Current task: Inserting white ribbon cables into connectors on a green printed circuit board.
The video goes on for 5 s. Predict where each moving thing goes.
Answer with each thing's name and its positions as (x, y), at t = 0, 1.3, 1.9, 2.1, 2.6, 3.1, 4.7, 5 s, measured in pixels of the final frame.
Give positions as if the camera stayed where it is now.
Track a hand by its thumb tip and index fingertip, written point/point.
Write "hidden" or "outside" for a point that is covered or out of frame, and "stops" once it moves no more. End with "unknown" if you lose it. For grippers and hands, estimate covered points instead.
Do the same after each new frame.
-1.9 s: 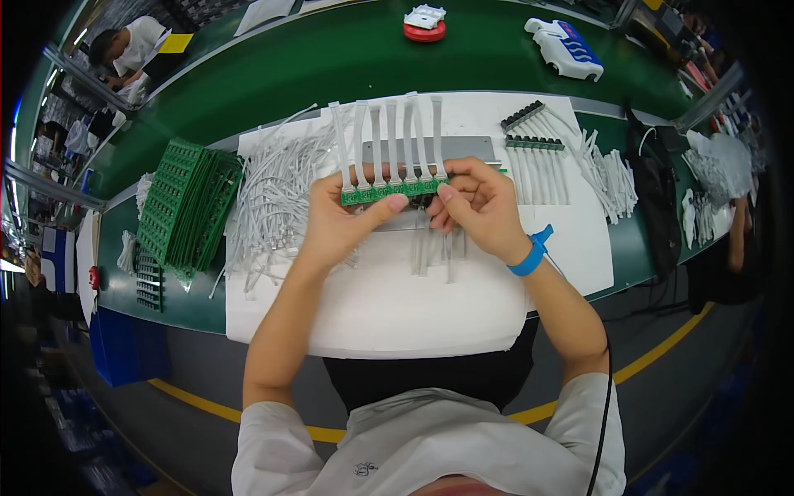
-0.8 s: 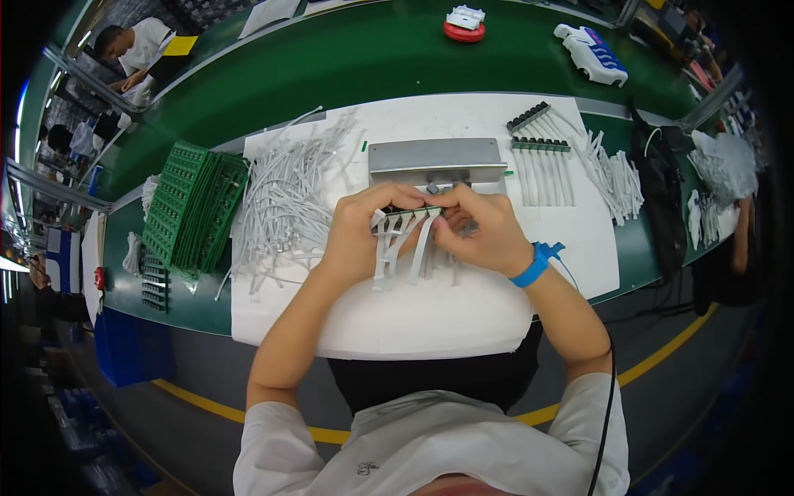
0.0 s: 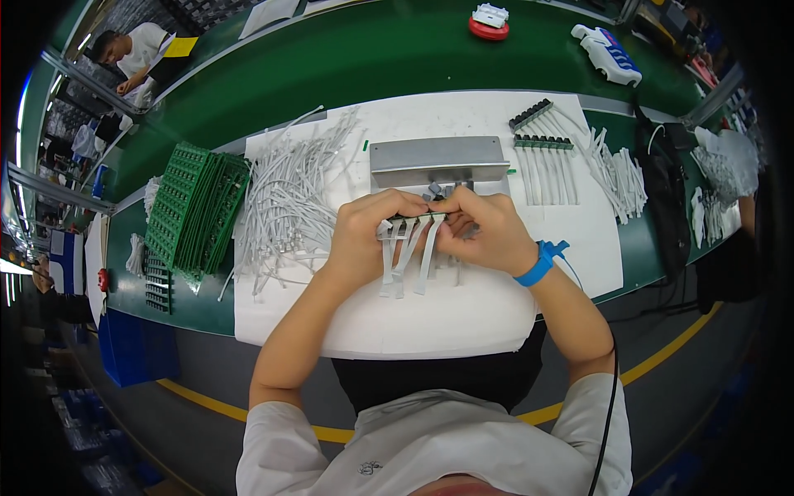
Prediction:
green circuit board strip with white ribbon cables: (413, 219) (410, 208) (415, 211) (409, 211) (392, 196) (413, 202) (400, 192) (418, 197)
left hand: (426, 235)/(416, 214) (422, 218)/(418, 197) (426, 225)/(414, 211) (424, 223)/(413, 206) (408, 204)/(402, 171) (423, 218)/(424, 173) (410, 199)/(412, 168) (417, 215)/(424, 180)
right hand: (441, 231)/(438, 213) (441, 219)/(429, 189) (443, 222)/(437, 202) (444, 215)/(438, 196) (461, 200)/(444, 182) (446, 215)/(438, 191) (473, 197)/(462, 184) (447, 217)/(442, 185)

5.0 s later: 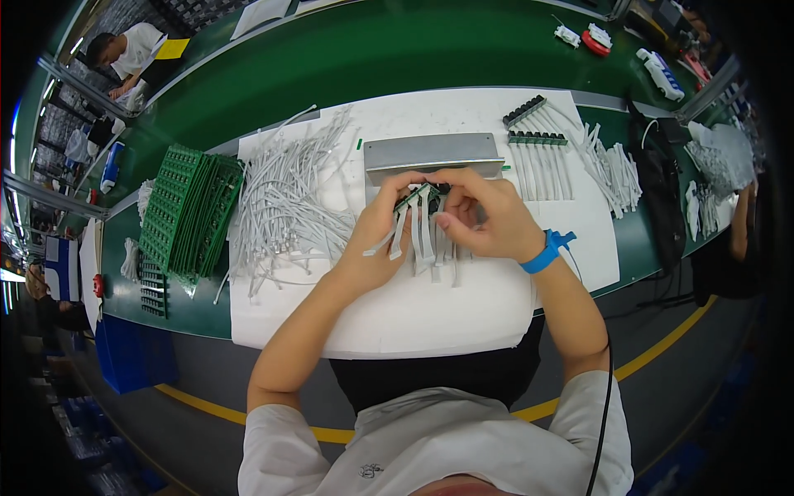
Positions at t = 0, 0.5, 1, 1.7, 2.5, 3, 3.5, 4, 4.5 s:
green circuit board strip with white ribbon cables: (413, 195) (421, 209) (417, 206) (391, 188) (351, 162) (368, 169) (396, 183) stops
left hand: (412, 213)/(419, 177) (422, 226)/(424, 192) (419, 228)/(428, 190) (395, 198)/(399, 158) (354, 183)/(357, 143) (370, 187)/(369, 144) (393, 193)/(401, 190) stops
right hand: (442, 214)/(437, 182) (439, 218)/(431, 197) (436, 219)/(440, 207) (454, 201)/(439, 179) (436, 228)/(436, 206) (445, 235)/(456, 210) (484, 194)/(494, 181) (476, 215)/(482, 205) (464, 208)/(475, 204)

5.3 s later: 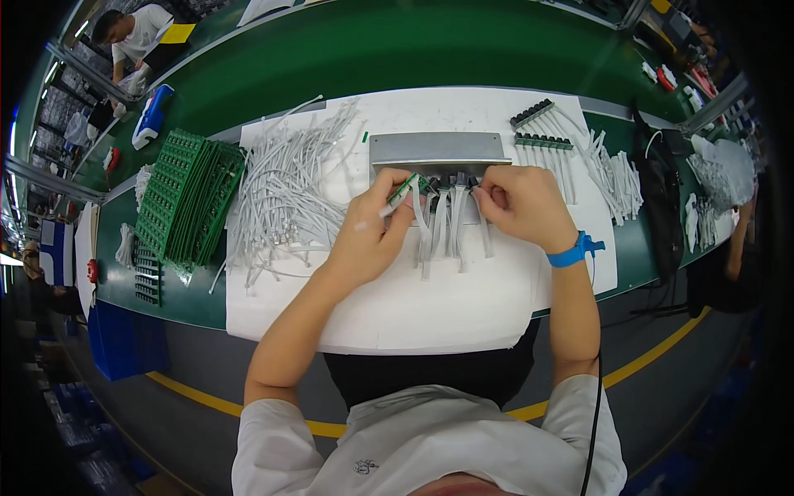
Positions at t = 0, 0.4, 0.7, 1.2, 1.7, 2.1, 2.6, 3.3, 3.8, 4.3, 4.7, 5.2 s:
green circuit board strip with white ribbon cables: (404, 188) (431, 203) (434, 209) (436, 210) (436, 213) (428, 211) (402, 185) (428, 199) (433, 202) (429, 220) (433, 229) (436, 231)
small circuit board piece with one white ribbon cable: hidden hidden hidden hidden hidden (443, 219) (483, 175) hidden hidden hidden hidden hidden
left hand: (411, 199)/(414, 187) (414, 218)/(434, 186) (415, 230)/(439, 195) (428, 233)/(436, 202) (422, 242)/(434, 206) (419, 233)/(428, 203) (393, 209)/(406, 167) (421, 215)/(419, 194) (420, 217)/(423, 193) (423, 238)/(438, 192) (424, 244)/(428, 218) (436, 246)/(430, 223)
right hand: (484, 195)/(493, 195) (449, 219)/(447, 186) (451, 221)/(446, 204) (445, 227)/(451, 214) (448, 231)/(454, 215) (444, 227)/(452, 215) (496, 181)/(486, 170) (465, 213)/(458, 179) (442, 220)/(430, 186) (441, 231)/(435, 220) (448, 241)/(441, 225) (447, 246)/(440, 229)

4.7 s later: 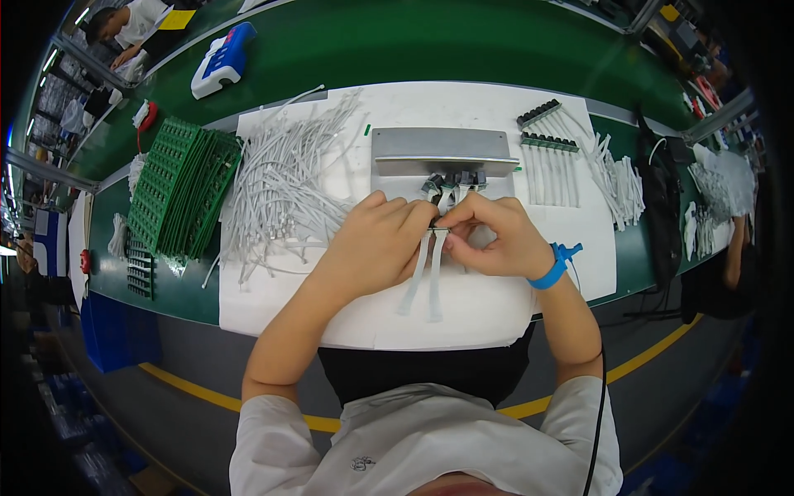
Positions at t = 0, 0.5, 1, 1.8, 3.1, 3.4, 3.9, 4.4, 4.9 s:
green circuit board strip with white ribbon cables: (434, 228) (437, 230) (430, 220) (405, 187) hidden hidden hidden hidden hidden
green circuit board strip with white ribbon cables: (550, 143) (550, 143) (550, 143) (550, 143) (455, 200) (385, 141) (372, 188) (402, 192) (400, 207)
left hand: (424, 243)/(428, 217) (436, 245)/(431, 222) (420, 235)/(420, 216) (408, 202)/(404, 156) (415, 194)/(417, 191) (380, 165)/(397, 158) (410, 194)/(403, 164) (404, 217)/(410, 175) (415, 223)/(412, 183)
right hand: (449, 241)/(443, 224) (448, 246)/(441, 228) (441, 235)/(436, 220) (504, 191)/(492, 179) (485, 212)/(471, 173) (488, 172)/(457, 173) (426, 190)/(413, 169) (448, 187)/(437, 164) (437, 211)/(425, 184)

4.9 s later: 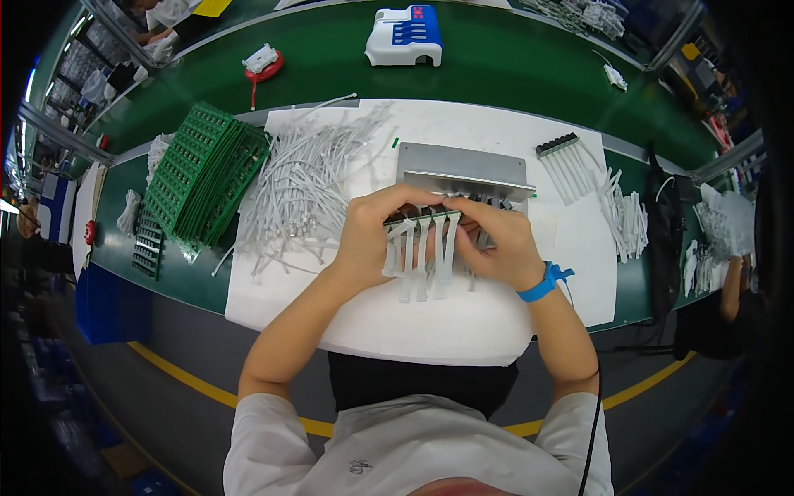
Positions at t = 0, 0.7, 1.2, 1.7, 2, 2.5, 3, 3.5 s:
green circuit board strip with white ribbon cables: (422, 219) (424, 224) (425, 224) (370, 176) (371, 179) (358, 164) (401, 191) (424, 215)
left hand: (434, 236)/(436, 198) (437, 244)/(430, 222) (437, 242)/(430, 222) (393, 181)/(383, 165) (393, 178)/(384, 164) (370, 161)/(358, 149) (421, 203)/(413, 183) (439, 231)/(433, 209)
right hand: (455, 228)/(448, 201) (457, 236)/(451, 217) (458, 234)/(453, 217) (471, 204)/(463, 191) (466, 198)/(457, 185) (460, 214)/(442, 201) (462, 210)/(453, 187) (452, 230)/(449, 208)

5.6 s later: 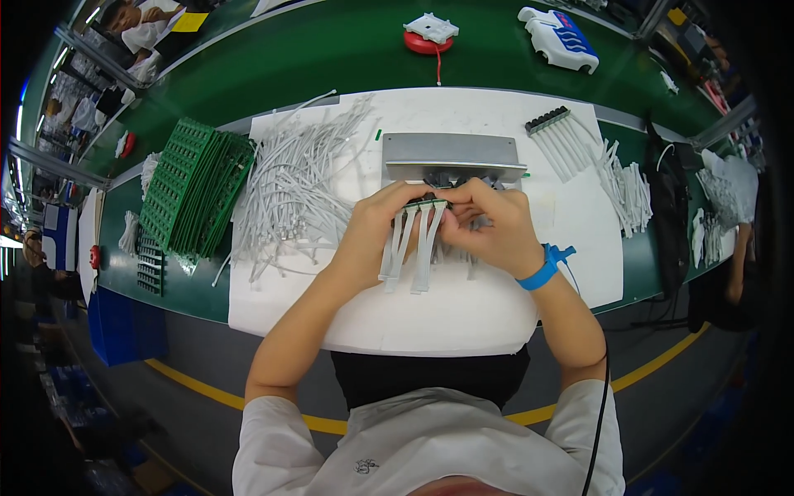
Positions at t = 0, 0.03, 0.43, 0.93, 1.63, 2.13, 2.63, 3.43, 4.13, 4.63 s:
green circuit board strip with white ribbon cables: (422, 205) (423, 204) (427, 208) (428, 208) (388, 172) (411, 182) (417, 188) (429, 207) (400, 186) (420, 186)
left hand: (425, 223)/(431, 191) (425, 224)/(431, 191) (428, 232)/(433, 193) (426, 234)/(432, 194) (398, 194)/(396, 157) (413, 205)/(417, 166) (421, 216)/(426, 178) (431, 238)/(435, 195) (414, 209)/(412, 166) (408, 207)/(423, 155)
right hand: (444, 215)/(443, 198) (445, 215)/(444, 198) (447, 221)/(449, 204) (445, 221)/(452, 207) (470, 186)/(466, 172) (474, 191)/(467, 179) (457, 208)/(450, 177) (444, 225)/(439, 203) (483, 188)/(475, 174) (475, 196)/(464, 174)

